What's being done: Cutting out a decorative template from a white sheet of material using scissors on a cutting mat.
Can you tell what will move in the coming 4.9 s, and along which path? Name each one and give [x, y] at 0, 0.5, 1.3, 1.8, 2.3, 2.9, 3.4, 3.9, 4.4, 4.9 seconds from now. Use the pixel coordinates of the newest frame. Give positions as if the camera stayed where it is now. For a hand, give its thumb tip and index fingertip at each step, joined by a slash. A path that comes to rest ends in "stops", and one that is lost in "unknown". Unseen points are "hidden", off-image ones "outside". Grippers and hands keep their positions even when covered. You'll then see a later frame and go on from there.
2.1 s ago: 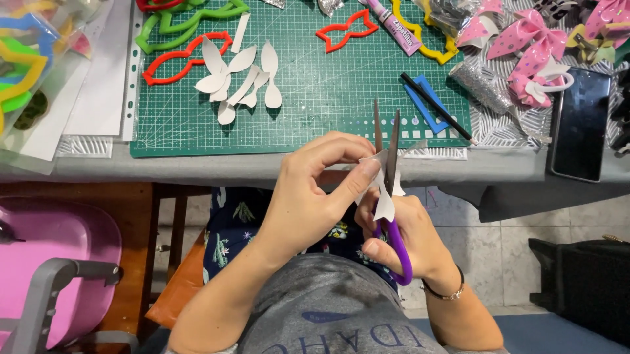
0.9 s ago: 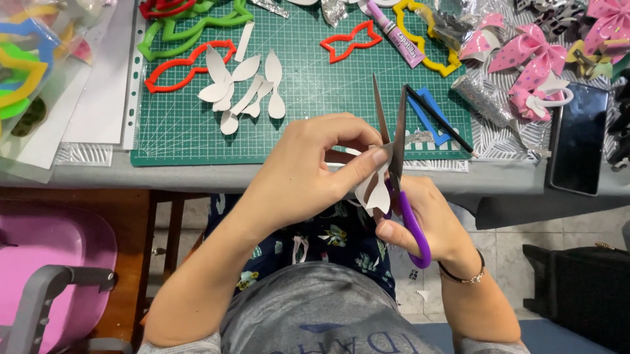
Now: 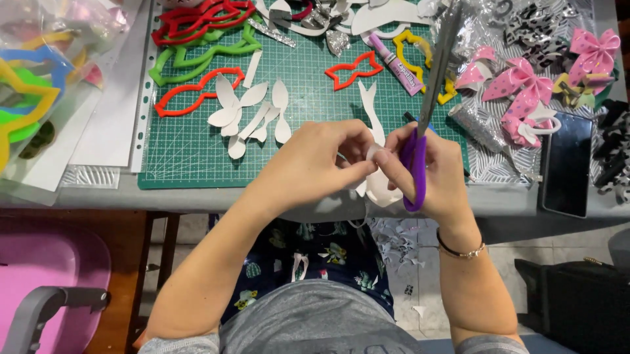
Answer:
purple-handled scissors: [422, 128] [444, 196] [404, 271] [406, 275] [408, 279] [406, 277] [411, 275] [425, 280] [434, 280] [444, 271]
small white bow-shaped cutout: [373, 152] [379, 210] [384, 239] [384, 243] [387, 250] [385, 248] [408, 251] [426, 260] [433, 260] [280, 108]
left hand: [377, 166]/[371, 158] [393, 218]/[387, 211] [399, 241]/[394, 254] [401, 247]/[393, 258] [405, 253]/[399, 265] [403, 252]/[393, 262] [409, 250]/[406, 255] [432, 258]/[426, 269] [436, 257]/[430, 263] [281, 108]/[274, 106]
right hand: [376, 154]/[385, 154] [395, 220]/[395, 223] [394, 319]/[386, 293] [395, 321]/[395, 306] [399, 325]/[398, 306] [393, 318]/[396, 305] [397, 313]/[398, 302] [412, 316]/[409, 308] [414, 304]/[412, 309] [399, 294]/[419, 296]

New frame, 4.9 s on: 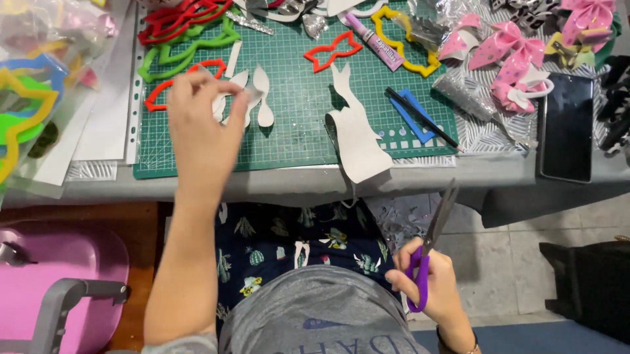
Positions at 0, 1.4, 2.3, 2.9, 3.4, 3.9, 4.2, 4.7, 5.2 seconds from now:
purple-handled scissors: [428, 244] [412, 200] [432, 171] [457, 175] [389, 221] [393, 215] [393, 218] [389, 233] [391, 229]
large white sheet: [355, 136] [361, 226] [342, 139] [358, 153] [342, 142] [337, 143] [342, 143] [347, 113] [350, 115]
small white bow-shaped cutout: [246, 96] [234, 105] stops
left hand: [245, 95]/[238, 93] [358, 204]/[343, 142] [354, 165]/[356, 170] [379, 183]/[375, 168] [386, 186]/[377, 153] [385, 193]/[371, 190] [382, 195]/[372, 177] [374, 187]/[360, 161] [371, 187]/[358, 164]
right hand: [385, 270]/[406, 271] [376, 226]/[403, 226] [371, 198]/[397, 204] [396, 198]/[422, 202] [367, 259]/[367, 245] [371, 253]/[366, 243] [371, 253]/[378, 253] [374, 268]/[383, 265] [381, 270]/[384, 263]

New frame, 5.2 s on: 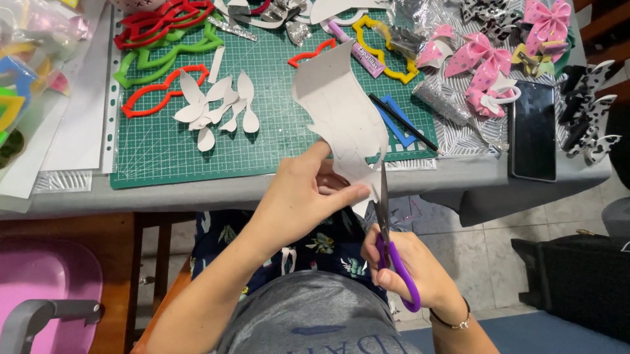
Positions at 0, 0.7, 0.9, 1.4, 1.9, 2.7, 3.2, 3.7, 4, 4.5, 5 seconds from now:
purple-handled scissors: [385, 232] [382, 229] [382, 230] [384, 233] [384, 233] [384, 237] [383, 233] [373, 236] stops
large white sheet: [345, 118] [349, 122] [349, 122] [359, 131] [361, 136] [369, 150] [372, 152] [362, 162] [364, 165] [364, 165] [355, 168]
left hand: [366, 190]/[352, 167] [368, 200]/[353, 176] [367, 201]/[355, 172] [369, 210]/[358, 176] [369, 210]/[345, 187] [372, 223]/[346, 199] [367, 222]/[359, 171] [356, 222]/[352, 161] [357, 225]/[355, 173] [356, 228]/[358, 180] [360, 228]/[339, 160]
right hand: [377, 273]/[377, 266] [371, 272]/[374, 261] [369, 270]/[374, 263] [379, 280]/[376, 264] [379, 280]/[384, 271] [388, 287]/[388, 273] [386, 281]/[397, 267] [376, 278]/[385, 269] [377, 283]/[387, 269] [374, 280]/[387, 267] [371, 278]/[379, 268]

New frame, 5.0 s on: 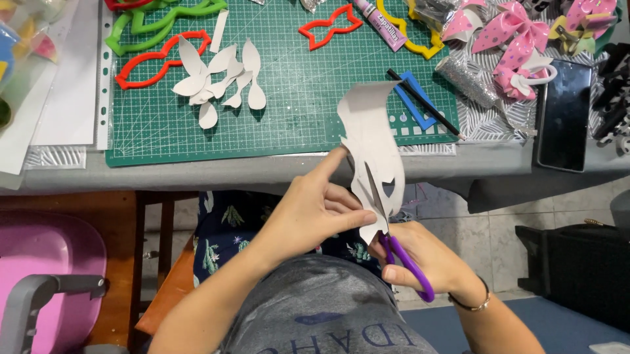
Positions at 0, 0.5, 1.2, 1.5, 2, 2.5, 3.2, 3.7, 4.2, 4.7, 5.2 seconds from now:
large white sheet: [372, 152] [371, 163] [362, 165] [361, 165] [366, 161] [367, 162] [372, 162] [361, 160] [358, 160] [361, 158] [364, 161]
left hand: [375, 219]/[353, 143] [365, 196]/[363, 208] [361, 203]/[362, 206] [363, 208]/[364, 211] [363, 209]/[365, 216] [367, 214]/[367, 218] [368, 203]/[369, 206] [367, 208]/[364, 216] [367, 208]/[362, 220] [370, 205]/[356, 224] [372, 210]/[357, 226]
right hand: [385, 272]/[391, 259] [378, 273]/[384, 263] [383, 282]/[382, 273] [378, 281]/[377, 272] [373, 283]/[383, 274] [376, 286]/[379, 280] [380, 278]/[375, 272] [382, 278]/[366, 267] [380, 275]/[362, 264] [374, 276]/[372, 269] [376, 276]/[375, 273]

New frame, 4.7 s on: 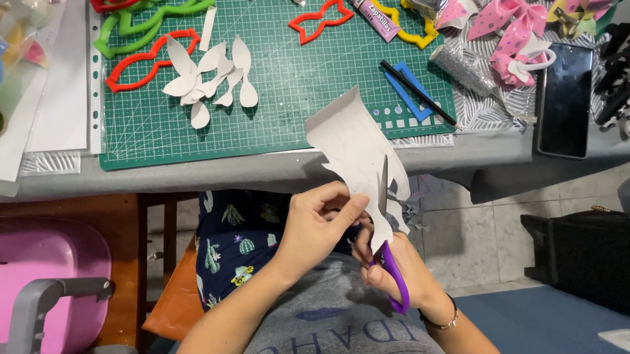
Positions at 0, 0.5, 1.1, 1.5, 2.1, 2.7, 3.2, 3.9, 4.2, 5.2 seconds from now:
purple-handled scissors: [383, 230] [383, 230] [383, 230] [382, 231] [381, 226] [382, 225] [373, 219] [380, 219] stops
large white sheet: [355, 152] [358, 155] [361, 159] [369, 164] [372, 164] [380, 165] [406, 173] [410, 207] [408, 208] [411, 214]
left hand: [366, 200]/[353, 219] [368, 205]/[353, 222] [366, 208]/[362, 222] [367, 204]/[363, 220] [366, 206]/[360, 223] [373, 211]/[367, 215] [355, 194]/[355, 199] [349, 197]/[354, 201] [349, 199]/[353, 201] [356, 201]/[356, 210]
right hand: [371, 271]/[371, 264] [373, 272]/[374, 268] [378, 270]/[373, 271] [377, 276]/[375, 277] [375, 272]/[372, 272] [371, 265]/[374, 264] [359, 267]/[369, 253] [381, 275]/[392, 255] [385, 276]/[388, 254] [387, 278]/[386, 250]

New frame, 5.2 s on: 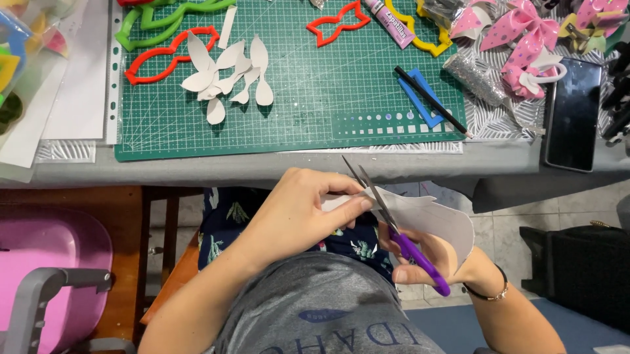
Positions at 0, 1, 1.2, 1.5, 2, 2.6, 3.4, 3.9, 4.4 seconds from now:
purple-handled scissors: [390, 222] [371, 221] [371, 218] [371, 215] [367, 203] [363, 180] [416, 159] [429, 173] [379, 219]
large white sheet: [425, 216] [407, 210] [417, 189] [410, 171] [400, 149] [387, 121] [382, 110] stops
small white bow-shaped cutout: hidden [355, 195] [350, 199] [351, 197] [349, 188] [344, 165] [355, 181] [376, 168] [373, 164]
left hand: [370, 201]/[369, 211] [365, 190]/[360, 211] [364, 193]/[361, 211] [364, 191]/[364, 208] [363, 181]/[362, 197] [357, 156]/[360, 172] [352, 179]/[354, 174] [374, 186]/[373, 183] [372, 187]/[370, 189]
right hand: [395, 280]/[393, 253] [371, 266]/[354, 261] [372, 267]/[361, 258] [364, 258]/[359, 254] [354, 245]/[356, 243] [342, 212]/[351, 226] [373, 189]/[377, 190] [384, 193]/[384, 197] [360, 264]/[360, 247]

